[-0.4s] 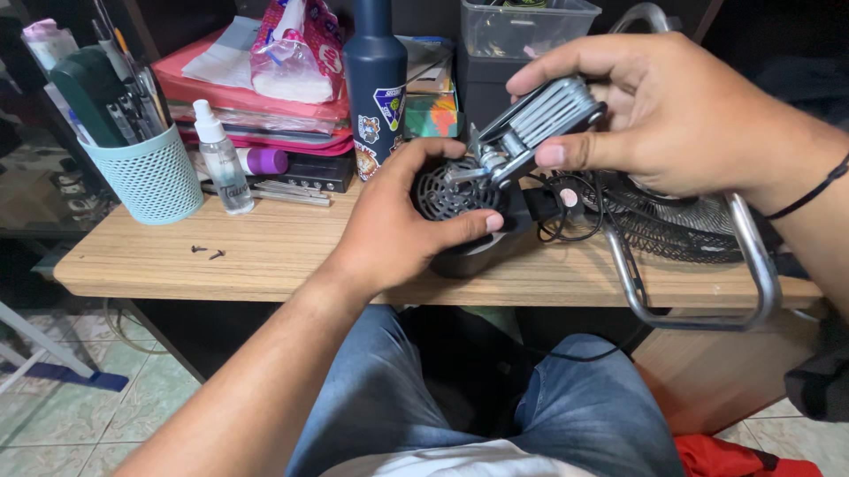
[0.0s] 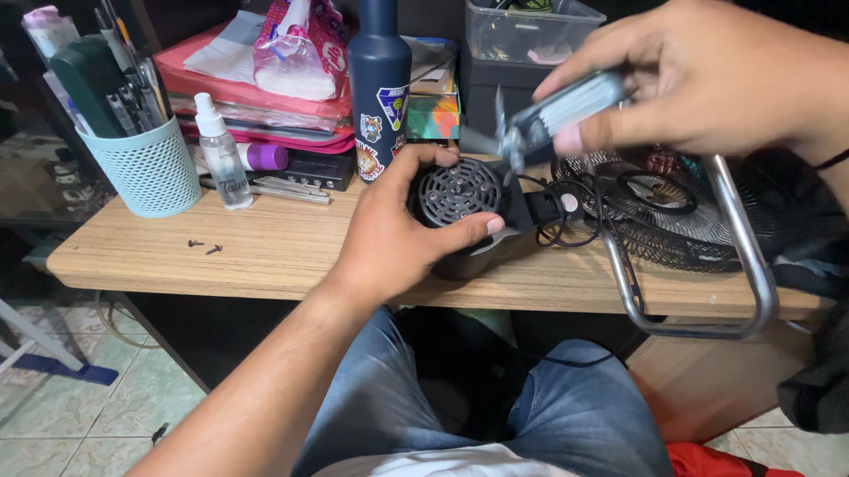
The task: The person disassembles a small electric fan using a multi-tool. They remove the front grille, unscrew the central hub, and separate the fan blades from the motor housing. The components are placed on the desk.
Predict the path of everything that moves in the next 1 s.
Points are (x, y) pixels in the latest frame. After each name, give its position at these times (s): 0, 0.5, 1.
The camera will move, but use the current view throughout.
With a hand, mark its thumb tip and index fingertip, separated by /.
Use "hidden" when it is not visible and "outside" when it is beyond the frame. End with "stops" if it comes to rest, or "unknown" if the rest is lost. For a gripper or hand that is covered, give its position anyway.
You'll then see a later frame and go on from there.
folding metal multi-tool: (564, 115) (510, 104) (499, 119)
left hand: (497, 229)/(451, 160) (493, 223)/(422, 150) (495, 229)/(440, 145)
right hand: (565, 143)/(541, 93) (508, 127)/(512, 85) (493, 147)/(492, 103)

